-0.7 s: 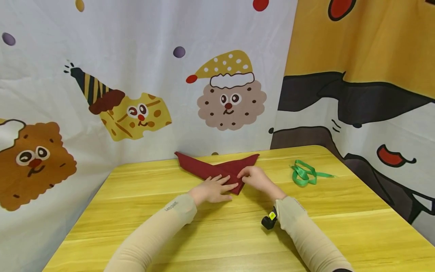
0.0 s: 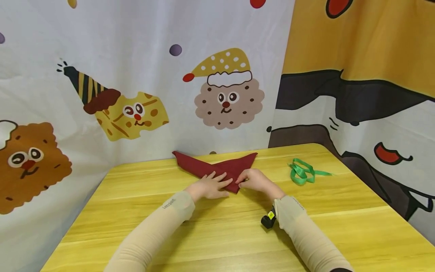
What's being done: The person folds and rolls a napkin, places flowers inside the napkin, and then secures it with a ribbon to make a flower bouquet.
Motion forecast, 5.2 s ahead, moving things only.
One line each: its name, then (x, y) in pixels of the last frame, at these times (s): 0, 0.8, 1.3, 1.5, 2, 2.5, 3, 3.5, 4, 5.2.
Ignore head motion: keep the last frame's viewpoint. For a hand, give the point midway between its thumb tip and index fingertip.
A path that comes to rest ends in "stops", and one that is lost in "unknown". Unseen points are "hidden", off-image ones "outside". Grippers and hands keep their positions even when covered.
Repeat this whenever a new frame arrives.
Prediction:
dark red cloth napkin: (213, 170) (212, 171) (211, 172) (211, 172) (211, 172) (210, 173) (217, 173) (223, 176) (200, 167) (213, 170)
right hand: (239, 185) (235, 196) (237, 193) (237, 191) (236, 192) (235, 192) (235, 188) (238, 179) (240, 176) (249, 173)

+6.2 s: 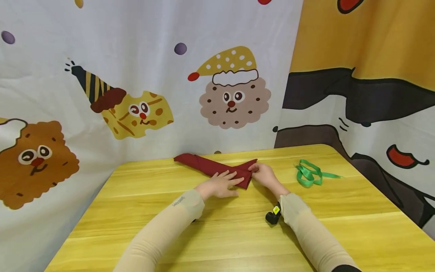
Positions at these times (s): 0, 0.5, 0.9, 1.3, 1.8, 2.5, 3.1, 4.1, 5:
dark red cloth napkin: (217, 168) (217, 168) (217, 167) (217, 167) (216, 167) (214, 172) (205, 180) (206, 173) (220, 171)
right hand: (253, 173) (244, 177) (243, 184) (243, 186) (245, 186) (248, 191) (251, 197) (252, 180) (256, 172)

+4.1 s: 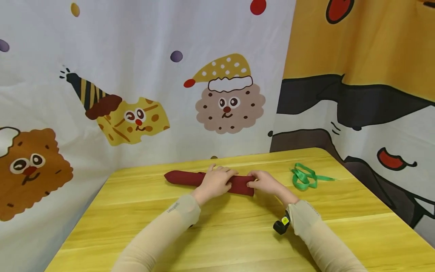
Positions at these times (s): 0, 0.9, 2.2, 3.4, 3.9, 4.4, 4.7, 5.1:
dark red cloth napkin: (203, 178) (217, 175) (216, 176) (217, 181) (215, 181) (213, 179) (212, 181) (213, 184)
left hand: (237, 179) (250, 197) (246, 196) (237, 205) (235, 205) (228, 200) stops
right hand: (248, 184) (253, 176) (251, 181) (247, 188) (239, 195) (237, 201) (234, 202) (233, 210)

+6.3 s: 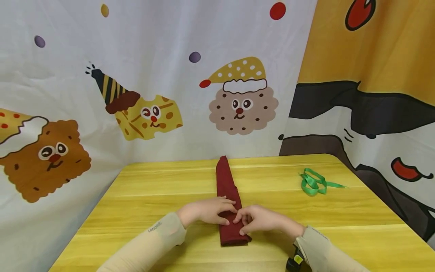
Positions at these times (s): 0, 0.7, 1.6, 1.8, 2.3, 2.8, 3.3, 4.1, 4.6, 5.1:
green ribbon: (314, 182) (314, 182) (314, 182) (314, 182) (314, 182) (310, 182) (310, 180) (300, 183) (288, 176) (276, 172)
left hand: (234, 219) (234, 223) (234, 221) (235, 219) (267, 192) (298, 179) (306, 182) (295, 184) (276, 175) (262, 172)
right hand: (239, 231) (240, 232) (240, 230) (244, 222) (279, 185) (309, 181) (308, 191) (303, 181) (295, 174) (286, 175)

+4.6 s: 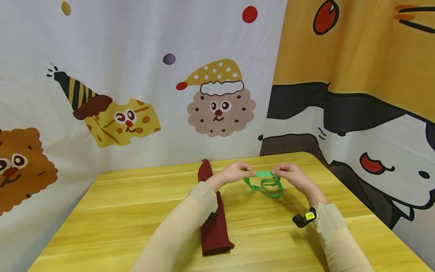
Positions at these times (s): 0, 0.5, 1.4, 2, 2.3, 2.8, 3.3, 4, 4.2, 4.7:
green ribbon: (266, 176) (254, 174) (230, 168) (215, 165) (207, 165) (204, 167) (206, 176) (205, 174) (205, 174) (205, 162)
left hand: (256, 176) (241, 173) (199, 166) (172, 165) (157, 164) (148, 171) (152, 181) (151, 177) (152, 177) (155, 167)
right hand: (274, 174) (265, 175) (255, 171) (256, 168) (257, 166) (258, 166) (260, 172) (260, 168) (259, 168) (255, 158)

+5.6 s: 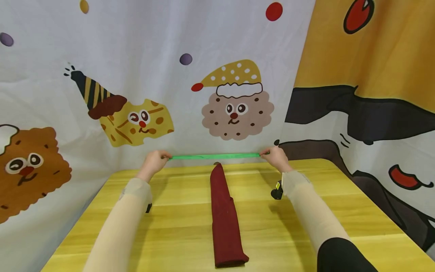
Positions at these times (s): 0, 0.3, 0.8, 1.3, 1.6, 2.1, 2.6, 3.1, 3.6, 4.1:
green ribbon: (216, 156) (217, 157) (217, 160) (216, 163) (214, 167) (210, 170) (210, 170) (211, 170) (225, 169) (225, 168)
left hand: (170, 158) (172, 158) (174, 161) (175, 164) (174, 168) (176, 172) stops
right hand: (262, 156) (261, 158) (260, 160) (260, 164) (262, 167) (262, 167) (265, 168) (266, 167) (271, 165) (270, 163)

